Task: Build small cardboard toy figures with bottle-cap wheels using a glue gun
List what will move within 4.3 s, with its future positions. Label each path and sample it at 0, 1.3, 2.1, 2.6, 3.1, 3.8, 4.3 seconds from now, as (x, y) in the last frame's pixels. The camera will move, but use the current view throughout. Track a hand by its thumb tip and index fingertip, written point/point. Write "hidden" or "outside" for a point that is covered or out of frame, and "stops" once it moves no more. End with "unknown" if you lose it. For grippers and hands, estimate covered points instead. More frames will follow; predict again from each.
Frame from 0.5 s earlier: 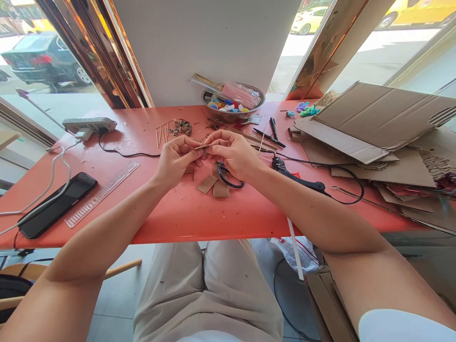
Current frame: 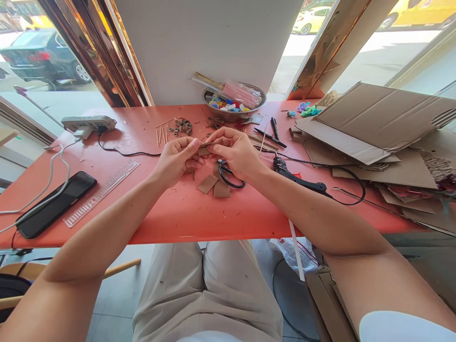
small brown cardboard piece: (204, 149) (202, 148) (204, 146) (204, 148) (212, 144) (206, 150) (201, 172)
small brown cardboard piece: (207, 184) (207, 184) (207, 184) (207, 184) (207, 184) (210, 187) (186, 156)
left hand: (211, 140)/(200, 147) (209, 141)/(195, 150) (219, 148)/(203, 160) (222, 152)/(200, 166) (223, 153)/(198, 171) (205, 191)/(212, 184) (200, 158)/(191, 154)
right hand: (203, 150)/(207, 145) (193, 148)/(201, 151) (193, 135)/(218, 159) (193, 144)/(219, 164) (200, 124)/(226, 158) (201, 146)/(207, 157) (204, 172)/(205, 181)

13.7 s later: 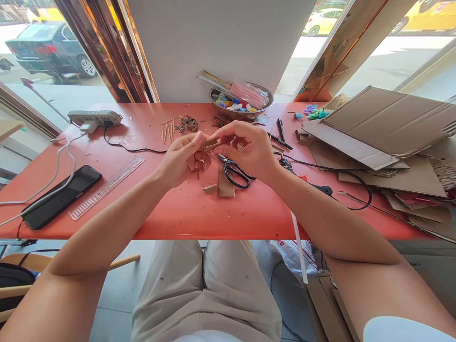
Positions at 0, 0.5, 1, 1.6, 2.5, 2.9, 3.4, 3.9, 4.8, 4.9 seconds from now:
small brown cardboard piece: (210, 189) (210, 189) (210, 189) (210, 189) (209, 156) (209, 150) (209, 153) (207, 145) stops
small brown cardboard piece: (212, 144) (212, 142) (213, 139) (210, 147) (227, 123) (213, 141) (214, 151) (216, 142) stops
left hand: (214, 125)/(209, 150) (215, 139)/(216, 138) (220, 149)/(214, 139) (221, 147)/(201, 142) (217, 153)/(210, 148) (214, 145)/(209, 139) (219, 146)/(208, 143) (208, 139)/(201, 136) (213, 134)/(206, 138) (214, 132)/(206, 138)
right hand: (206, 147)/(207, 145) (202, 149)/(205, 133) (202, 148)/(208, 133) (206, 154)/(202, 141) (217, 131)/(221, 122) (211, 145)/(205, 139) (207, 156)/(202, 152) (213, 149)/(209, 142) (209, 147)/(212, 138) (208, 148)/(212, 140)

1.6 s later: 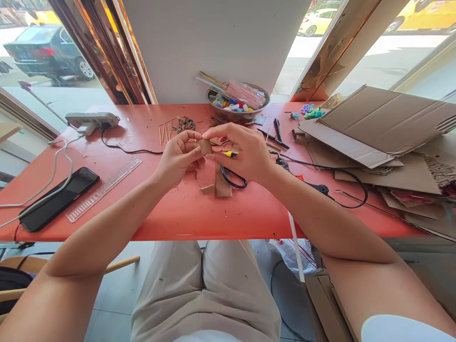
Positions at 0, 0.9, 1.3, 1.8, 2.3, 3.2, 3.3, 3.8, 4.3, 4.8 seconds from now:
small brown cardboard piece: (207, 190) (206, 157) (205, 151) (205, 154) (204, 146) (204, 144) (204, 143) (203, 143) (204, 146) (208, 145)
small brown cardboard piece: (206, 147) (223, 123) (210, 141) (210, 152) (213, 143) stops
left hand: (216, 147)/(198, 142) (214, 153)/(207, 149) (211, 145)/(205, 140) (215, 147)/(205, 144) (204, 140)/(198, 137) (210, 135)/(202, 139) (210, 133)/(203, 138) (208, 138)/(204, 137) (207, 142)/(199, 140) (218, 146)/(204, 143)
right hand: (202, 154)/(199, 141) (212, 132)/(217, 122) (208, 145)/(202, 140) (204, 156)/(199, 152) (209, 150)/(205, 142) (205, 148)/(209, 138) (204, 149)/(208, 141) (204, 150)/(207, 142) (210, 151)/(206, 147) (206, 152)/(200, 135)

